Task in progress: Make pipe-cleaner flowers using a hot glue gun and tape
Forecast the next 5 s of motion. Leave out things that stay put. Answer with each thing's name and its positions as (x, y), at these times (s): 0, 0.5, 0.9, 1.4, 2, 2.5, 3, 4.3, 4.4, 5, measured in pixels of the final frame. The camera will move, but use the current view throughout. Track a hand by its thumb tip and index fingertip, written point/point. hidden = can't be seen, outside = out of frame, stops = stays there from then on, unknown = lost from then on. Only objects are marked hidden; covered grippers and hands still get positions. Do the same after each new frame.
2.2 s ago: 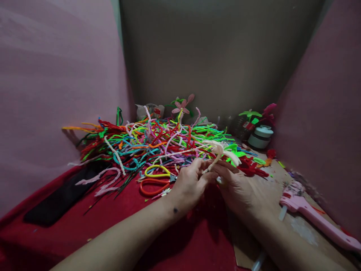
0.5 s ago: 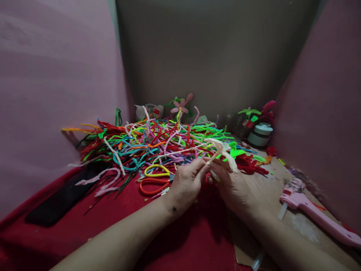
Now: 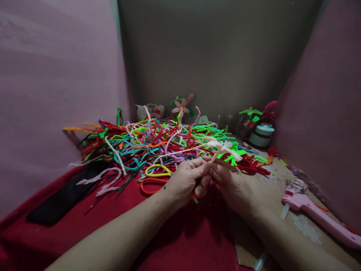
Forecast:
left hand: (211, 162)/(213, 172) (213, 165)/(214, 175) (211, 166)/(212, 177) (212, 163)/(213, 174) (210, 167)/(211, 176) (213, 163)/(214, 172) (217, 169)/(215, 173) (216, 167)/(218, 172) (217, 173)/(214, 178) (214, 164)/(213, 170)

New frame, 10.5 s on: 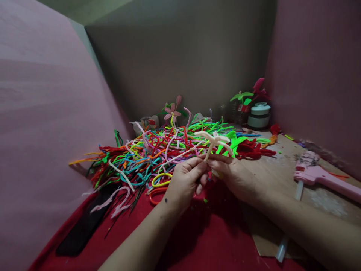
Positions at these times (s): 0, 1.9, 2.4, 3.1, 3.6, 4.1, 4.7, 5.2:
cream pipe-cleaner flower: (212, 144) (216, 145) (220, 146) (215, 143) stops

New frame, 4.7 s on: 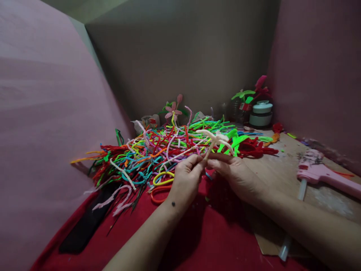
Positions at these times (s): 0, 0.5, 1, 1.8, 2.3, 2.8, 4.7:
cream pipe-cleaner flower: (215, 141) (215, 140) (220, 144) (219, 142) (220, 142) (221, 145) (216, 139)
left hand: (208, 161)/(210, 168) (208, 162)/(208, 169) (209, 168)/(211, 169) (209, 160)/(210, 169) (210, 169)/(210, 173) (207, 167)/(210, 173) (210, 160)/(209, 167)

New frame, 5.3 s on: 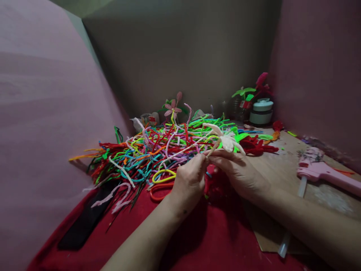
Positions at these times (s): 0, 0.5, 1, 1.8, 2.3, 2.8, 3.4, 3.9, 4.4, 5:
cream pipe-cleaner flower: (222, 141) (218, 138) (221, 138) (215, 136) (217, 136) (220, 138) (220, 138) (222, 137) (223, 139) (217, 137)
left hand: (208, 164)/(210, 170) (211, 158)/(211, 165) (211, 160)/(212, 168) (210, 158)/(211, 164) (209, 161)/(211, 168) (205, 161)/(209, 164) (207, 159)/(210, 161) (209, 157)/(214, 162) (206, 163)/(212, 162) (211, 163)/(211, 169)

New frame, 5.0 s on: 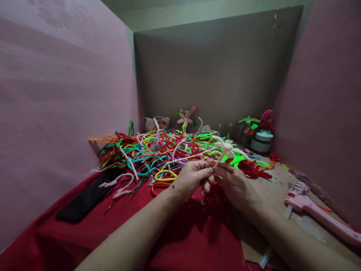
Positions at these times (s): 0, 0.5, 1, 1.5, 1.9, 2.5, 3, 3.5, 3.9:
cream pipe-cleaner flower: (225, 151) (227, 153) (230, 154) (226, 152) (232, 153) (222, 164) (221, 163) (218, 166) (233, 151)
left hand: (216, 171)/(215, 176) (213, 169)/(216, 174) (218, 169)/(217, 179) (218, 172)/(215, 179) (219, 173)/(219, 180) (216, 167)/(214, 176) (220, 167)/(217, 179) (204, 146)/(205, 164) (206, 154)/(201, 160)
right hand: (215, 166)/(210, 162) (216, 169)/(214, 166) (215, 169)/(209, 168) (214, 169)/(212, 168) (214, 167)/(208, 167) (213, 172)/(211, 170) (214, 172)/(210, 171) (212, 179)/(205, 181) (219, 164)/(213, 169)

